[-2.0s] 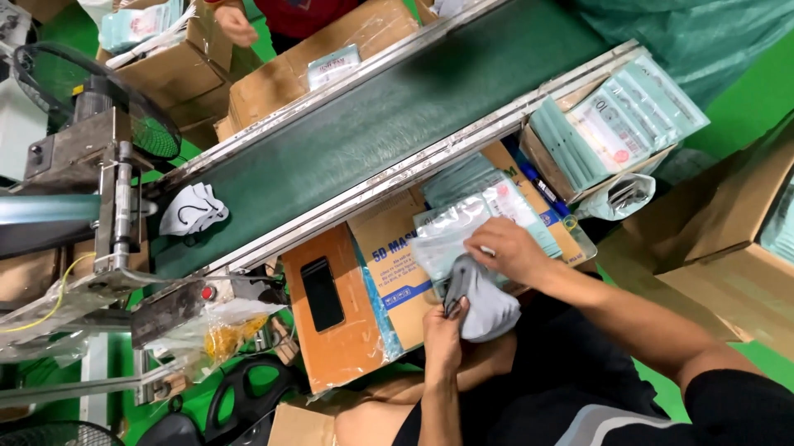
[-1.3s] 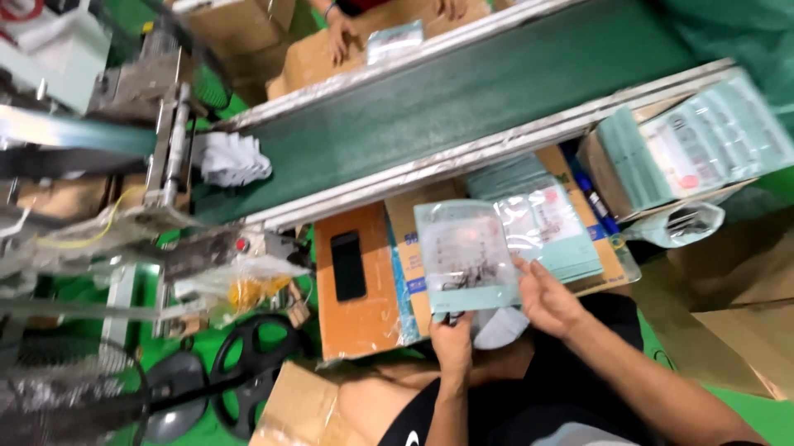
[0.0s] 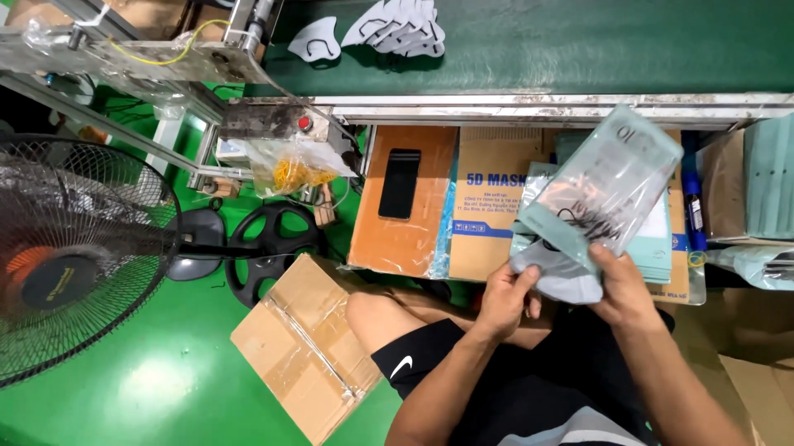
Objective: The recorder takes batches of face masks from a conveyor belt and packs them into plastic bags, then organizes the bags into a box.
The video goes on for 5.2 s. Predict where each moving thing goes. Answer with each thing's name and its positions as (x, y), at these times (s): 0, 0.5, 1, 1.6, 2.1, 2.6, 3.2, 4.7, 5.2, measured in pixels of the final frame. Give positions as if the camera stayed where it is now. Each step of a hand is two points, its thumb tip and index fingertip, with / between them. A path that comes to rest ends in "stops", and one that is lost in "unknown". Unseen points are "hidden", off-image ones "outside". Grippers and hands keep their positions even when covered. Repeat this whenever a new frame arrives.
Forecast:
stack of grey face masks: (564, 254) (561, 251) (549, 250) (533, 317) (533, 322) (545, 327) (554, 337) (550, 336) (577, 304)
clear and teal plastic bag: (598, 188) (581, 216) (549, 243) (533, 312) (534, 317) (546, 323) (552, 331) (548, 330) (575, 292)
left hand: (531, 266)/(539, 268) (509, 254)/(527, 252) (512, 264)/(507, 249) (522, 312)/(511, 279) (524, 316)/(521, 308) (524, 316)/(525, 310) (518, 319)/(521, 312) (521, 321)/(523, 315) (465, 322)/(450, 330)
right hand: (586, 249)/(570, 234) (557, 275)/(558, 249) (524, 318)/(518, 298) (550, 315)/(546, 306) (545, 315)/(541, 309) (550, 317)/(550, 313) (559, 325)/(556, 311) (558, 321)/(558, 311) (617, 253)/(615, 241)

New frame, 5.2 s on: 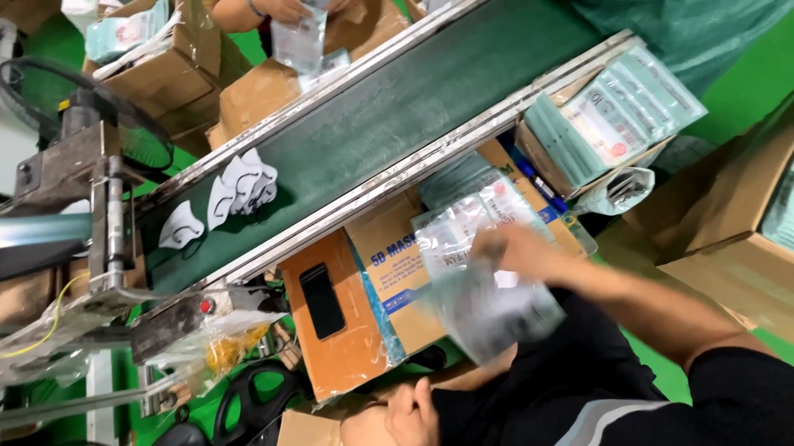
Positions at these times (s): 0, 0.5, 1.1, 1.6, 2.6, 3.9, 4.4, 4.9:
stack of grey face masks: (242, 187) (242, 187) (221, 159) (245, 176) (332, 327) (346, 328) (352, 320) (403, 345)
right hand: (494, 253)/(486, 245) (469, 78)/(476, 65) (395, 126)/(408, 100) (392, 131)/(401, 105) (406, 296)/(365, 243) (405, 304)/(385, 279) (473, 279)/(465, 269) (485, 286)/(470, 276)

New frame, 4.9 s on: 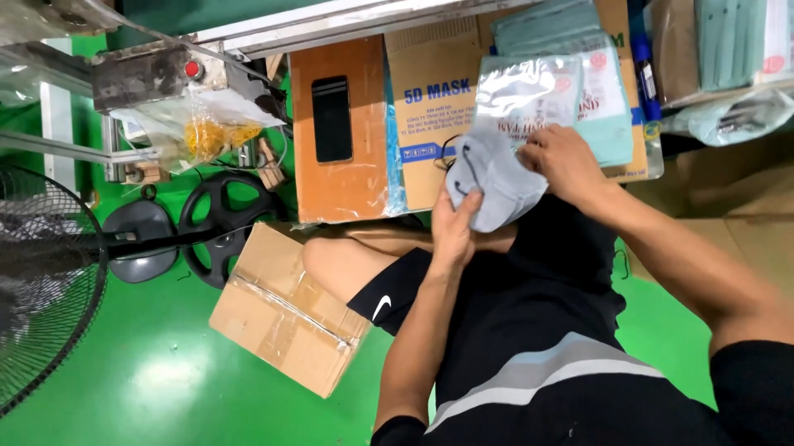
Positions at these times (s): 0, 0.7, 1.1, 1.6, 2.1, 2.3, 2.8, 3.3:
stack of grey face masks: (494, 181) (528, 207) (546, 194) (570, 140) (604, 121) (638, 167) (569, 181) (568, 152)
clear and teal plastic bag: (524, 109) (549, 139) (543, 137) (566, 124) (593, 123) (631, 159) (565, 175) (565, 146)
left hand: (477, 191)/(467, 164) (508, 201)/(506, 189) (522, 202)/(514, 189) (511, 176)/(528, 171) (556, 131)/(557, 122) (613, 164)/(625, 153) (543, 170)/(547, 156) (546, 143)/(551, 131)
right hand: (534, 170)/(522, 153) (541, 207)/(540, 199) (548, 190)/(538, 171) (561, 182)/(549, 169) (603, 191)/(614, 157) (657, 156)/(673, 127) (585, 160)/(589, 150) (587, 136)/(589, 133)

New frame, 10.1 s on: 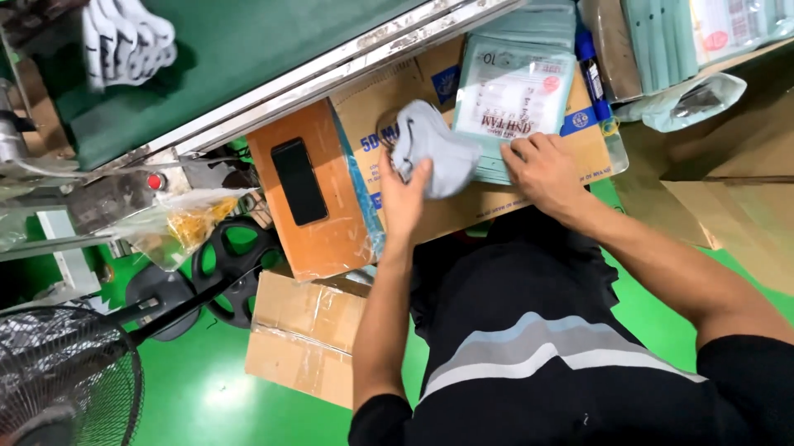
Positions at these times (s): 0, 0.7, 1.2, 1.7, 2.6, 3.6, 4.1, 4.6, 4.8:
stack of grey face masks: (434, 151) (493, 220) (491, 218) (486, 195) (536, 141) (508, 231) (512, 244) (516, 230) (516, 233)
clear and teal plastic bag: (511, 111) (480, 125) (467, 127) (482, 117) (529, 99) (508, 189) (512, 197) (496, 203) (484, 209)
left hand: (429, 160)/(401, 139) (482, 210)/(479, 203) (469, 216)/(461, 203) (463, 216)/(461, 210) (461, 181)/(470, 160) (486, 224)/(475, 203) (490, 224)/(491, 214) (478, 220)/(479, 213) (475, 218)/(473, 214)
right hand: (509, 164)/(504, 147) (506, 159)/(511, 155) (508, 205)/(497, 154) (497, 191)/(494, 167) (514, 175)/(512, 145) (520, 197)/(519, 182) (519, 198)/(516, 191) (520, 208)/(514, 195) (514, 202)/(515, 196)

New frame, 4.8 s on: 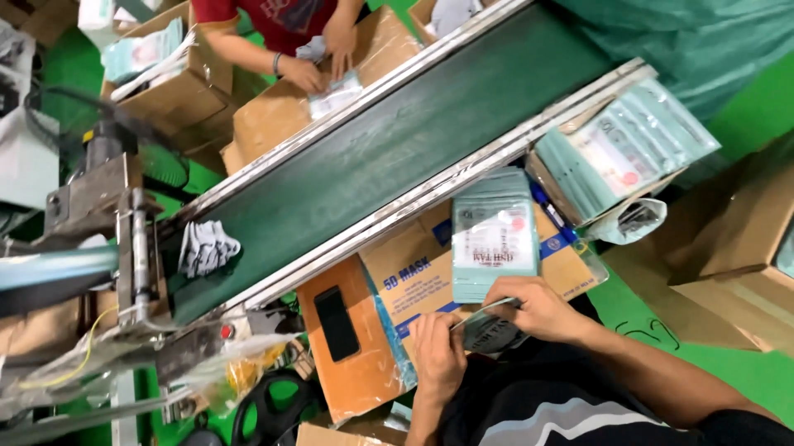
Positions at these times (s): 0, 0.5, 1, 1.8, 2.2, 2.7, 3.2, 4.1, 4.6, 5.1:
stack of grey face masks: (491, 332) (606, 26) hidden hidden hidden hidden hidden hidden hidden hidden
clear and teal plastic bag: (489, 325) (612, 29) hidden hidden hidden hidden hidden hidden hidden hidden
stack of grey face masks: (208, 248) (208, 248) (208, 248) (248, 209) (323, 206) (404, 295) (400, 300) (463, 297) (475, 313) (470, 317)
clear and teal plastic bag: (494, 245) (494, 245) (494, 245) (494, 245) (494, 245) (494, 245) (494, 245) (493, 243) (462, 262) (468, 249)
left hand: (462, 326)/(458, 322) (469, 423)/(465, 391) outside (278, 221)/(236, 192) (327, 216)/(328, 202) (406, 323)/(350, 288) (410, 315)/(394, 302) (454, 306)/(443, 287) (464, 312)/(453, 302) (460, 316)/(452, 302)
right hand: (491, 309)/(491, 304) (619, 56)/(595, 56) (449, 161)/(449, 143) (436, 157)/(440, 143) (432, 172)/(430, 145) (422, 301)/(402, 271) (419, 332)/(399, 266) (497, 280)/(489, 276) (464, 274)/(467, 270) (480, 290)/(477, 255)

